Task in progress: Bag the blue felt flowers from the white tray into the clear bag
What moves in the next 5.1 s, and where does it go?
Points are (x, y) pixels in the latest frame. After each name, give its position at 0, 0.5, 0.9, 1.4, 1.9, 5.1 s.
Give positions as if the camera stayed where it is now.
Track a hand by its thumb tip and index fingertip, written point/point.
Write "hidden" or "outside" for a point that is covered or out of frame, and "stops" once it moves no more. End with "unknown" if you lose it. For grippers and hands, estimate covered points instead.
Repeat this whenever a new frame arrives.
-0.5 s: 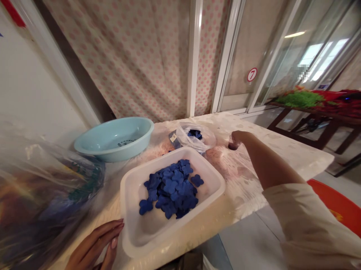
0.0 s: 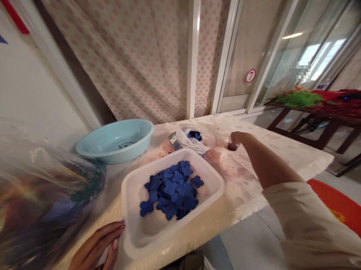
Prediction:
left hand: (117, 241)/(123, 232) (119, 241)/(124, 231) (117, 244)/(123, 234) outside (188, 151)/(194, 149) (200, 141)/(198, 137)

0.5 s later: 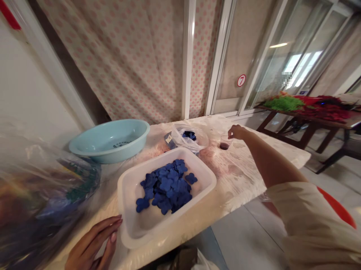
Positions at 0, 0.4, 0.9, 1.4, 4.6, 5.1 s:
left hand: (116, 233)/(121, 224) (114, 237)/(120, 227) outside (183, 148)/(189, 147) (194, 140)/(193, 136) unknown

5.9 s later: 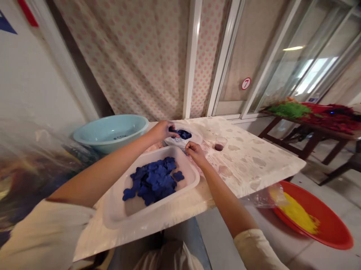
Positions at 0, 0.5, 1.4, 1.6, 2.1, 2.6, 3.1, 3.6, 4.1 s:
small stack of blue felt flowers: (172, 130) (150, 149) (151, 153) (151, 152) (151, 153) (152, 154) (148, 156) (146, 156) (153, 153)
left hand: (177, 137)/(173, 133) (150, 150)/(148, 145) (153, 155)/(150, 151) (153, 157)/(151, 150) (153, 156)/(148, 155) (154, 158)/(153, 152) (154, 159)/(153, 158) stops
right hand: (187, 151)/(187, 152) (151, 152)/(151, 154) (153, 155)/(154, 155) (154, 154)/(158, 157) (154, 155)/(158, 159) (154, 157)/(161, 157) (156, 150)/(161, 155) (164, 150)/(167, 148) (155, 154)/(160, 155)

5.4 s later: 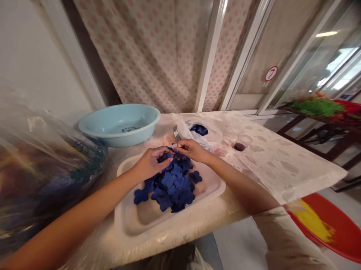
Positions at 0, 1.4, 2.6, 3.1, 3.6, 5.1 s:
small stack of blue felt flowers: (169, 154) (172, 155) (166, 160) (160, 170) (147, 169) hidden
left hand: (175, 159)/(174, 157) (177, 165)/(172, 169) (175, 164)/(171, 171) (165, 174)/(163, 174) (151, 178)/(152, 173) (159, 165)/(160, 168)
right hand: (174, 150)/(183, 153) (173, 159)/(182, 161) unknown

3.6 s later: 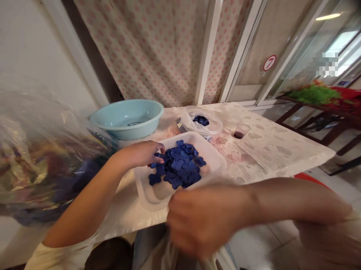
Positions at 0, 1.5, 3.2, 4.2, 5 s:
small stack of blue felt flowers: (159, 154) hidden hidden (168, 141) (170, 137)
left hand: (162, 161)/(162, 157) (169, 150)/(169, 154) (180, 146)/(189, 141) (171, 141)/(171, 143) (175, 139)/(175, 139)

